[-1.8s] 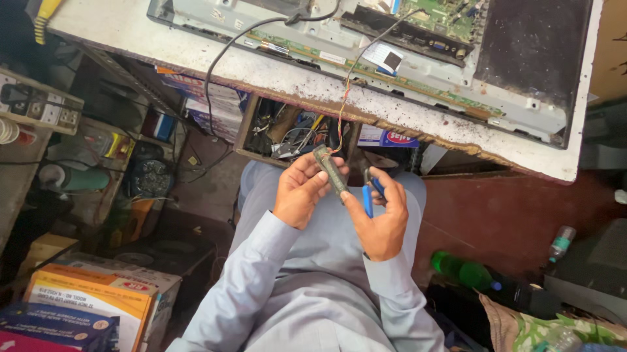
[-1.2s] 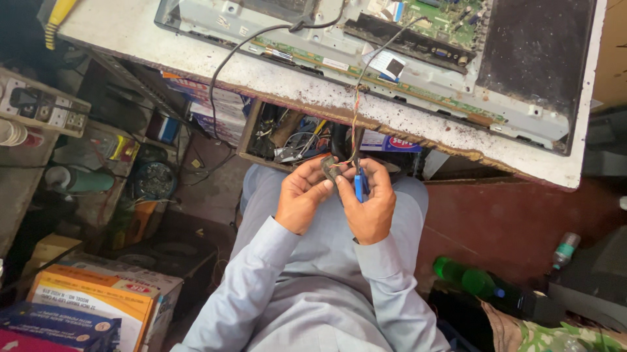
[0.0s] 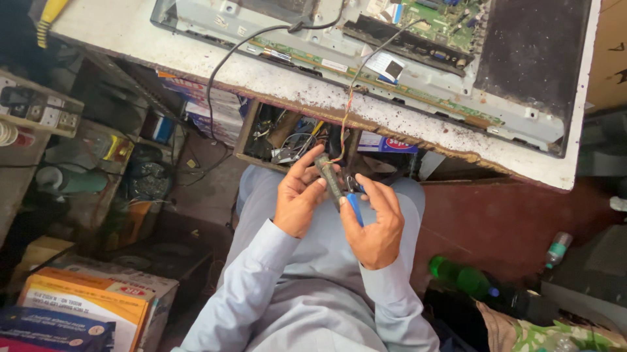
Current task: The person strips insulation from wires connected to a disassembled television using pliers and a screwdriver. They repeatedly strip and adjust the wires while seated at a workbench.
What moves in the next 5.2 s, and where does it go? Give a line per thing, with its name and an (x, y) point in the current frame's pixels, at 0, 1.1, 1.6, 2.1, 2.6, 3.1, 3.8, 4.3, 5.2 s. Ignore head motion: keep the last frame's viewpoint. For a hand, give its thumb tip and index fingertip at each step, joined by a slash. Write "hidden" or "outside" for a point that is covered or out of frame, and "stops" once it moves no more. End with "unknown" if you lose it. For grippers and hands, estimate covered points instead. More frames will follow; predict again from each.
small wired circuit board module: (329, 176) (327, 184) (323, 176) (324, 158) (329, 162) (334, 162) (341, 166) (349, 176) (348, 177)
blue-handled pliers: (354, 202) (373, 174) (363, 174) (356, 183) (343, 187) (346, 188) (355, 186) (365, 186) (364, 185)
left hand: (324, 182)/(319, 148) (312, 174)/(326, 166) (314, 168)/(322, 153) (332, 162)/(338, 155) (335, 170)/(337, 149) (338, 173)/(340, 147) (345, 186)/(343, 150) (350, 195)/(350, 160) (351, 197)/(350, 162)
right hand: (345, 201)/(360, 175) (345, 167)/(359, 166) (336, 173)/(349, 169) (342, 190)/(366, 161) (335, 190)/(350, 166) (337, 190)/(352, 164) (348, 192)/(357, 166) (366, 196)/(365, 176) (365, 195)/(365, 175)

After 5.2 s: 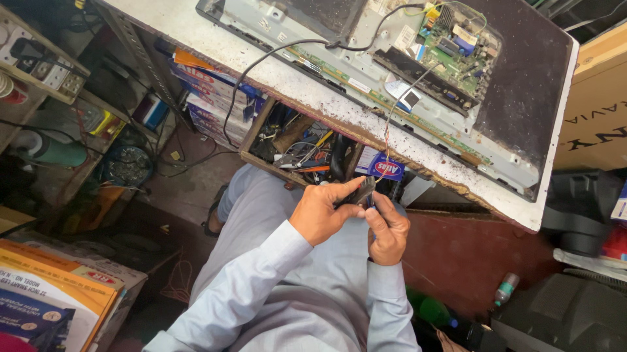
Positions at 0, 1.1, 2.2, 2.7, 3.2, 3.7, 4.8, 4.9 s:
blue-handled pliers: (369, 202) (371, 203) (371, 208) (376, 229) (377, 230) hidden (369, 208) (370, 208)
left hand: (360, 212)/(363, 179) (362, 212)/(365, 180) (365, 216)/(366, 184) (368, 218)/(369, 186) (368, 218)/(369, 187) (366, 219)/(367, 186) (369, 218)/(372, 186) (370, 219)/(374, 186)
right hand: (370, 212)/(370, 193) (371, 214)/(372, 194) (374, 215)/(376, 196) (378, 219)/(381, 200) (377, 220)/(382, 202) (370, 219)/(372, 199) stops

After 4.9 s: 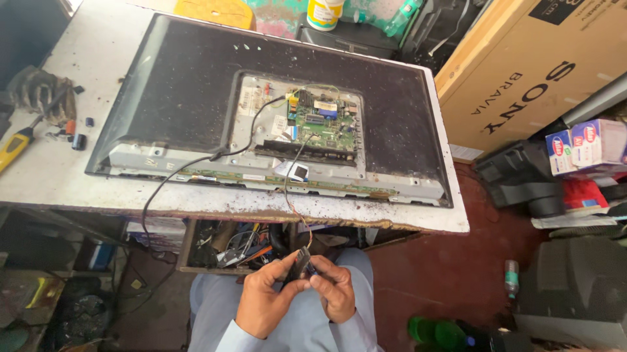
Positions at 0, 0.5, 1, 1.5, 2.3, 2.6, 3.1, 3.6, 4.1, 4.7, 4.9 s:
small wired circuit board module: (299, 265) (303, 260) (312, 252) (317, 250) (292, 251) (288, 249) (287, 249) (287, 249) (307, 249) (309, 255) (310, 256)
blue-handled pliers: (312, 271) (315, 270) (331, 285) (335, 281) (319, 263) (311, 267) (304, 269) (299, 264) (334, 284) stops
left hand: (306, 284)/(299, 253) (306, 273)/(303, 249) (316, 270)/(308, 240) (321, 265)/(311, 239) (288, 255)/(292, 234) (285, 255)/(288, 238) (285, 257)/(289, 241) (284, 259)/(287, 241) (309, 262)/(304, 245) (314, 267)/(306, 247) (314, 269)/(306, 249)
right hand: (314, 281)/(308, 263) (320, 278)/(314, 257) (327, 270)/(319, 250) (332, 264)/(315, 243) (312, 268)/(321, 245) (298, 270)/(308, 245) (290, 273)/(301, 247) (292, 271)/(301, 248) (327, 267)/(320, 248) stops

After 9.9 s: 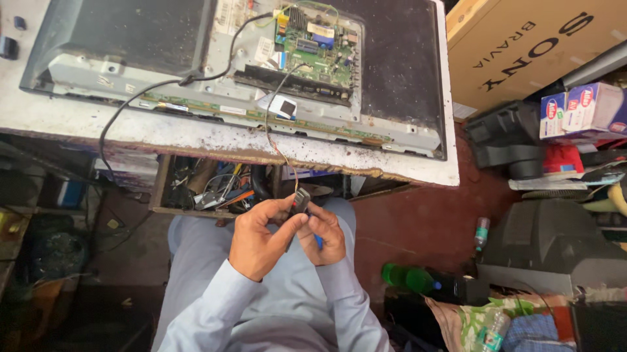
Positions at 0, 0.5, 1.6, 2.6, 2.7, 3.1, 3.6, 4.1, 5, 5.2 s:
small wired circuit board module: (298, 204) (297, 204) (295, 203) (299, 204) (298, 204) (292, 212) (225, 220) (224, 226) (218, 227) (215, 228)
blue-handled pliers: (317, 239) (316, 240) (316, 240) (318, 239) (316, 242) (313, 243) (263, 216) (249, 202) (242, 181) (242, 181)
left hand: (302, 219)/(296, 197) (300, 221)/(294, 201) (299, 220)/(294, 200) (302, 221)/(295, 199) (301, 221)/(293, 199) (295, 223)/(289, 202) (221, 212)/(217, 190) (215, 216)/(212, 190) (213, 214)/(208, 192) (209, 215)/(204, 195)
right hand: (316, 222)/(303, 202) (314, 224)/(307, 206) (312, 221)/(303, 202) (315, 224)/(301, 203) (316, 223)/(307, 204) (311, 228)/(296, 207) (256, 227)/(262, 203) (239, 207)/(245, 185) (228, 205)/(236, 203) (310, 156)/(305, 155)

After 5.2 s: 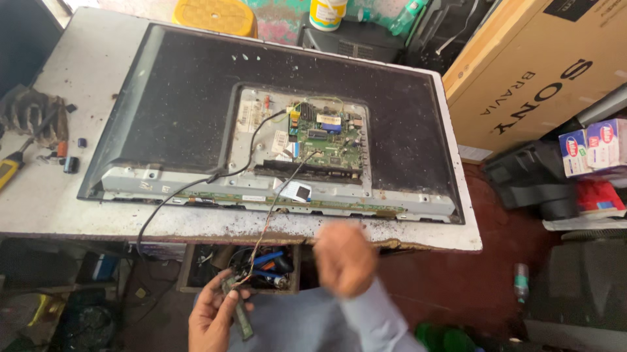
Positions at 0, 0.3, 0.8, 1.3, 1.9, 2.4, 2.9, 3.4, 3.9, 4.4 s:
small wired circuit board module: (239, 308) (249, 308) (250, 301) (251, 299) (251, 294) (251, 295) (249, 296) (255, 298) (257, 299) (251, 302)
left hand: (234, 295)/(229, 274) (245, 293)/(241, 272) (248, 288)/(244, 265) (250, 285)/(247, 261) (249, 282)/(246, 259) (248, 283)/(245, 262) (247, 283)/(243, 263) (253, 285)/(249, 264) (254, 285)/(252, 264) (249, 287)/(246, 265)
right hand: (326, 242)/(321, 241) (323, 178)/(334, 143) (313, 182)/(335, 145) (318, 182)/(333, 161) (320, 178)/(335, 165) (317, 178)/(332, 162) (308, 174)/(326, 155) (304, 177)/(326, 159) (316, 175)/(322, 162) (313, 178)/(325, 162)

